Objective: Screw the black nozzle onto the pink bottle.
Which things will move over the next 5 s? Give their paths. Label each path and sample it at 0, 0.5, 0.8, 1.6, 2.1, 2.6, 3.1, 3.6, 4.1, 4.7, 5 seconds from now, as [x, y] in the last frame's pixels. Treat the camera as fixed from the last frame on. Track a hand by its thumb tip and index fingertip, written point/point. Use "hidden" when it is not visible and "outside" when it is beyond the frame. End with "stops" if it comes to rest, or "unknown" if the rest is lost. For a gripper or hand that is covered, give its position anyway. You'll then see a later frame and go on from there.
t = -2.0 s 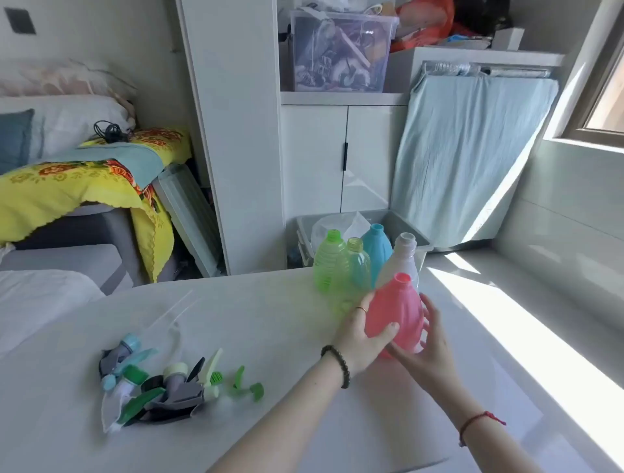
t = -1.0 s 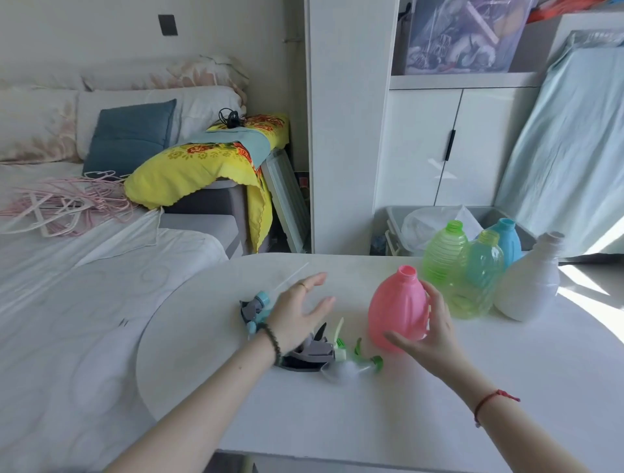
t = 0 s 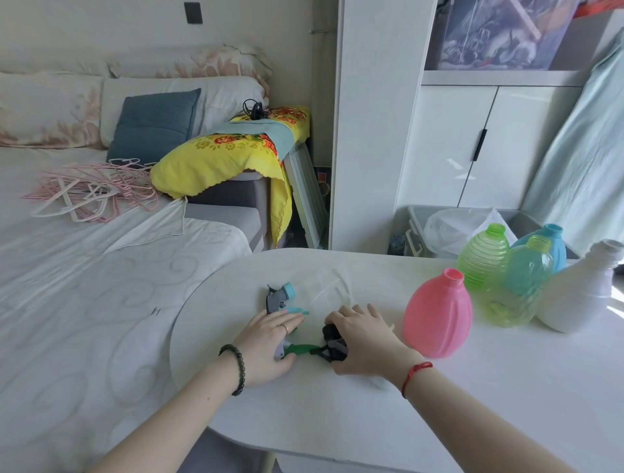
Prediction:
pink bottle: [438, 315] [438, 315] [438, 315] [453, 315] [450, 320] [450, 322] [449, 321] [451, 323] [449, 323] [451, 329] [450, 329]
black spray nozzle: [333, 343] [351, 282] [491, 198] [483, 231] [453, 260] [455, 271] [458, 259] [466, 262] [464, 263] [468, 269] [463, 270]
left hand: [299, 346]/[307, 305] [335, 318]/[321, 256] [384, 311]/[348, 252] [455, 327]/[433, 277] [457, 329]/[434, 279] [459, 329]/[435, 277] [457, 329]/[437, 279] [459, 330]/[440, 279] [459, 331]/[440, 279] [456, 327]/[445, 278] [454, 328]/[443, 282]
right hand: [330, 358]/[328, 321] [346, 268]/[339, 265] [471, 163]/[448, 189] [483, 245]/[487, 241] [457, 274]/[456, 271] [465, 267]/[454, 264] [458, 258]/[459, 234] [472, 258]/[461, 260] [452, 265]/[465, 262] [461, 270]/[448, 262] [451, 273]/[441, 251]

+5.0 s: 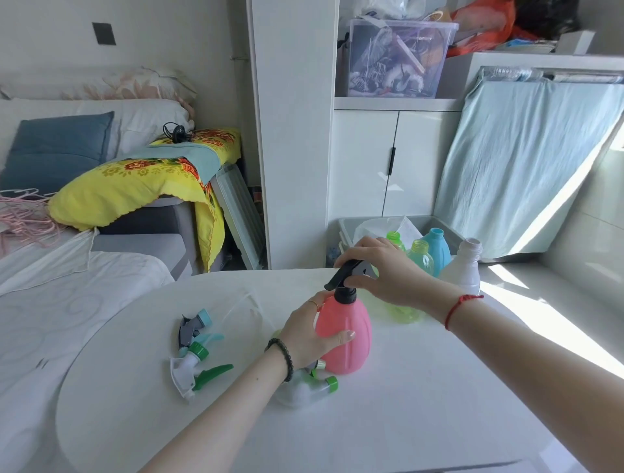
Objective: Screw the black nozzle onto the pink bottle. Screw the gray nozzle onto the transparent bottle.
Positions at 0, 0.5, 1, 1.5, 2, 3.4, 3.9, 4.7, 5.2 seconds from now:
pink bottle: [345, 334] [341, 329] [216, 244] [199, 264] [210, 273] stops
black spray nozzle: [346, 278] [348, 270] [219, 193] [196, 222] stops
transparent yellowish bottle: [413, 283] [413, 283] [413, 283] [413, 283] [413, 283] [346, 321] stops
gray nozzle with pale green trigger: hidden hidden [300, 359] [300, 359] [300, 359] [295, 332] [267, 103] [310, 141] [312, 116]
left hand: [353, 331]/[342, 290] [340, 313]/[339, 286] [225, 236]/[215, 216] [205, 257]/[188, 242] [286, 269]/[279, 251] [293, 329]/[301, 315] [246, 103]/[265, 120] [295, 131]/[309, 148] [298, 109]/[312, 126]
right hand: [343, 282]/[334, 262] [334, 352]/[356, 302] [212, 254]/[236, 217] [198, 277]/[216, 241] [326, 281]/[339, 248] [334, 325]/[357, 284] stops

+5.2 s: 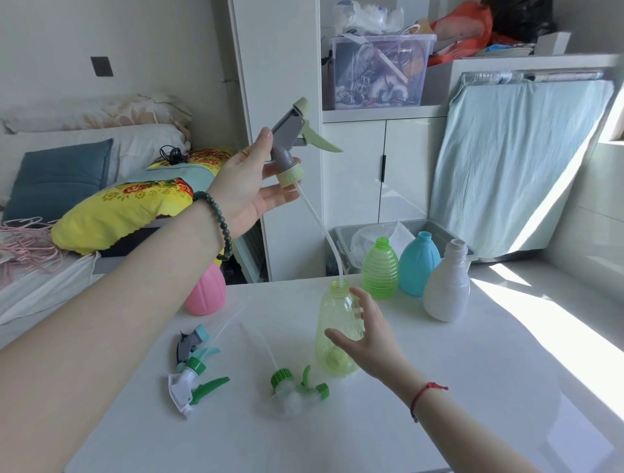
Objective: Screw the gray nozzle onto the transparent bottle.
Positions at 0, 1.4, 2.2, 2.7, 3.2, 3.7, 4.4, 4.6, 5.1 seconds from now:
transparent yellowish bottle: [338, 329] [336, 334] [317, 343] [317, 344] [319, 344] [318, 343] stops
gray nozzle with pale green trigger: [288, 135] [341, 259] [326, 261] stops
left hand: [271, 130]/[288, 144] [343, 264]/[347, 260] [323, 269]/[328, 268] [323, 268]/[330, 268] [325, 265]/[331, 266] [323, 270]/[328, 268] stops
right hand: [324, 330]/[345, 286] [334, 285]/[338, 266] [303, 292]/[312, 277] [308, 286]/[305, 276] [311, 286]/[312, 280] [319, 286]/[305, 283] [299, 295]/[310, 283] [308, 291]/[308, 287] [299, 297]/[315, 287]

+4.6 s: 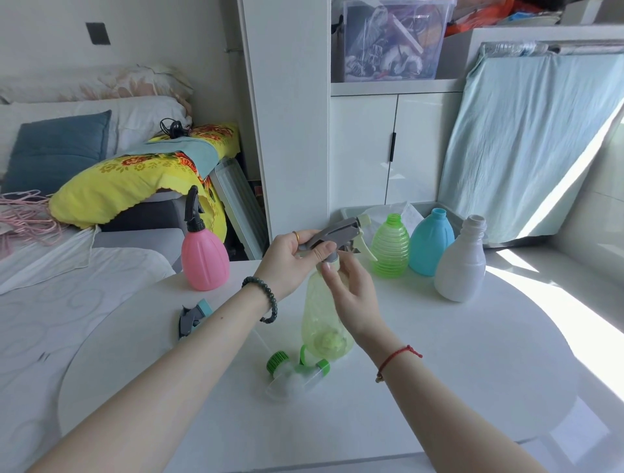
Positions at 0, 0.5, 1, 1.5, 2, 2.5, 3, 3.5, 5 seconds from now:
transparent yellowish bottle: [325, 321] [322, 321] [324, 321] [322, 322] [319, 323] [318, 324] [319, 316] [320, 314] [248, 244]
gray nozzle with pale green trigger: [337, 236] [337, 236] [337, 236] [336, 237] [332, 236] [330, 237] [329, 242] [331, 240] [243, 190]
left hand: [336, 242]/[341, 236] [335, 244]/[341, 239] [336, 244]/[341, 239] [334, 244]/[339, 241] [332, 245]/[336, 244] [331, 244]/[334, 240] [334, 322]/[318, 288] [339, 322]/[315, 284] [250, 254]/[238, 239]
right hand: [317, 263]/[318, 259] [308, 269]/[325, 259] [314, 266]/[314, 254] [311, 266]/[318, 260] [305, 269]/[316, 259] [314, 264]/[308, 264] [312, 265]/[321, 262] [311, 266]/[319, 254] [244, 239]/[257, 223]

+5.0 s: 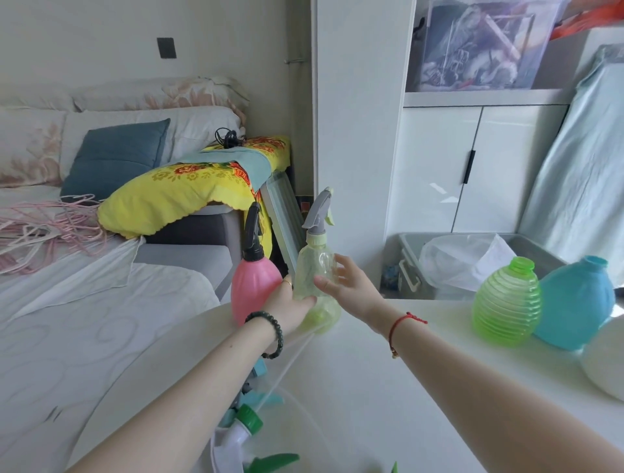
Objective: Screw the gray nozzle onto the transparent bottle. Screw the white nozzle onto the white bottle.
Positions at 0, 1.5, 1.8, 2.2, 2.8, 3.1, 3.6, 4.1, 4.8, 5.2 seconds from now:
transparent yellowish bottle: [316, 283] [324, 298] stops
white bottle: [606, 359] [488, 370] [429, 390] [430, 391] [433, 398] [434, 399] [441, 408] [455, 423] [447, 412] [450, 413]
translucent white nozzle with green tip: outside outside outside outside [379, 33] [421, 154] [462, 287] [457, 285] [452, 284] [457, 283]
left hand: [315, 295]/[299, 271] [435, 378]/[406, 328] [359, 456]/[349, 377] outside [375, 15]/[376, 51] [423, 151]/[429, 124] [481, 304]/[473, 262] [491, 312]/[470, 259] [468, 396]/[439, 341] [474, 401]/[439, 339]
right hand: [312, 275]/[326, 254] [480, 397]/[505, 337] [412, 414]/[438, 354] [411, 419]/[437, 357] [413, 420]/[437, 357] [413, 421]/[435, 356] [412, 418]/[437, 354] [459, 310]/[458, 289] [455, 318]/[440, 307] [447, 328]/[443, 310]

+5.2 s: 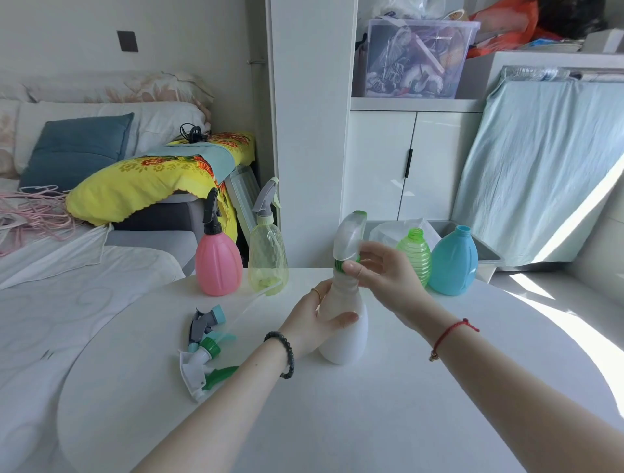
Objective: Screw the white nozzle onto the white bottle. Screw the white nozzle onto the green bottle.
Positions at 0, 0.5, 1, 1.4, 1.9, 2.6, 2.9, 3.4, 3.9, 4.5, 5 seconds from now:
white bottle: [343, 322] [343, 322] [342, 322] [342, 323] [342, 322] [342, 323] [345, 327] [331, 306] [320, 261] stops
translucent white nozzle with green tip: [349, 237] [351, 239] [351, 243] [351, 248] [344, 244] [343, 243] [349, 243] [334, 230] [323, 202] stops
green ribbed bottle: [413, 257] [413, 257] [413, 257] [413, 257] [413, 257] [413, 257] [413, 257] [413, 257] [413, 257] [408, 263] [363, 296]
left hand: [359, 313]/[347, 282] [358, 314]/[348, 283] [358, 315]/[349, 282] [358, 316]/[345, 284] [358, 315]/[343, 285] [359, 316]/[344, 283] [354, 316]/[340, 280] [337, 308]/[323, 276] [323, 266]/[309, 246] [366, 274]/[361, 249] [352, 337]/[336, 284]
right hand: [340, 265]/[341, 256] [339, 268]/[339, 267] [336, 271]/[334, 258] [335, 277]/[341, 258] [332, 271]/[350, 257] [338, 271]/[338, 247] [338, 283]/[348, 256] [332, 331]/[341, 282] [317, 278]/[330, 245] [398, 254]/[422, 226] [348, 302]/[364, 259]

